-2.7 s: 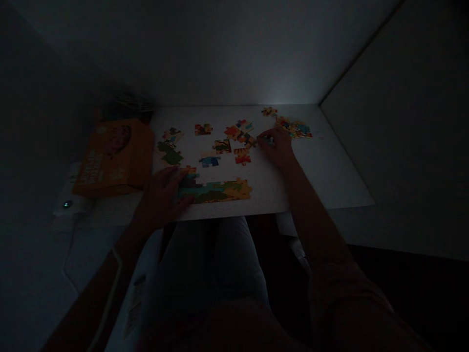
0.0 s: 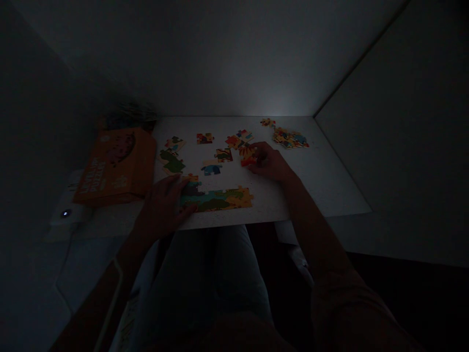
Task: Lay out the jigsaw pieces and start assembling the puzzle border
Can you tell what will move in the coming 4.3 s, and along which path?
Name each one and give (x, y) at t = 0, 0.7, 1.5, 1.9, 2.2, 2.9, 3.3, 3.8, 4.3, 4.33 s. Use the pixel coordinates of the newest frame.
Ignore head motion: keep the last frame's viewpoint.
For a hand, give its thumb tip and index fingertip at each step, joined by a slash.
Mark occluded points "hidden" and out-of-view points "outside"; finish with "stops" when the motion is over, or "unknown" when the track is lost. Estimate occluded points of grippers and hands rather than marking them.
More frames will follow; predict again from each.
red and orange leaf-pattern jigsaw piece: (248, 155) (253, 164) (252, 174) (253, 173) (260, 185) (258, 195) (257, 195) (254, 198) stops
right hand: (247, 169)/(248, 149) (249, 156)/(255, 150) (251, 169)/(253, 158) (254, 183)/(252, 168) (260, 194)/(262, 181) (256, 201)/(251, 186) (253, 200)/(251, 188) (248, 188)/(245, 179) (230, 148)/(237, 140) (230, 148)/(237, 140)

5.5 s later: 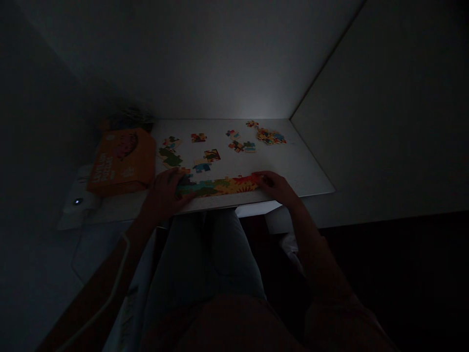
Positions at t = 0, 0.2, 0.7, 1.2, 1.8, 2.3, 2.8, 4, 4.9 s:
dark red and orange jigsaw piece: (199, 138) (199, 138) (199, 138) (199, 138) (199, 138) (199, 138) (199, 138) (261, 153) (252, 167)
teal and white jigsaw piece: (249, 147) (249, 147) (249, 147) (249, 147) (243, 142) (239, 140) (236, 139) (247, 148) (247, 148)
right hand: (256, 181)/(253, 175) (255, 181)/(252, 176) (253, 186)/(249, 179) (252, 186)/(249, 179) (239, 139)/(242, 135) (231, 140)/(239, 135) (230, 141)/(232, 133) (262, 147)/(265, 146) (250, 163)/(250, 162)

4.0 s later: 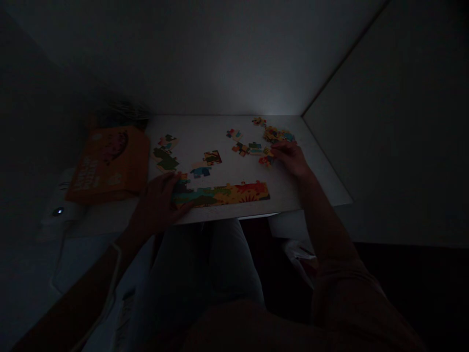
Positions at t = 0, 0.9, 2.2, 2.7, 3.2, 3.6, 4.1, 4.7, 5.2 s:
dark red and orange jigsaw piece: (267, 156) (257, 172) hidden (255, 173) stops
dark green and yellow striped jigsaw piece: (213, 157) (213, 157) (213, 157) (211, 160) (244, 155) (221, 161) (251, 160) stops
orange and green patterned jigsaw piece: (240, 149) (240, 149) (240, 149) (240, 149) (240, 149) (211, 150) stops
right hand: (269, 150)/(273, 148) (255, 167)/(255, 165) (244, 164)/(239, 155) (216, 167)/(212, 157) (249, 165)/(247, 153) (224, 169)/(221, 156) (255, 168)/(253, 157) (252, 161)/(251, 156) (251, 163)/(251, 156)

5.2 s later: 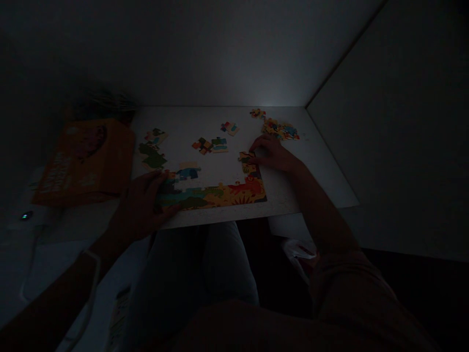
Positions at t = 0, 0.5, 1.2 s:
left hand: (176, 202)/(168, 173) (175, 202)/(167, 174) (154, 208)/(145, 188)
right hand: (247, 161)/(248, 153) (249, 153)/(251, 150) (252, 147)/(255, 148)

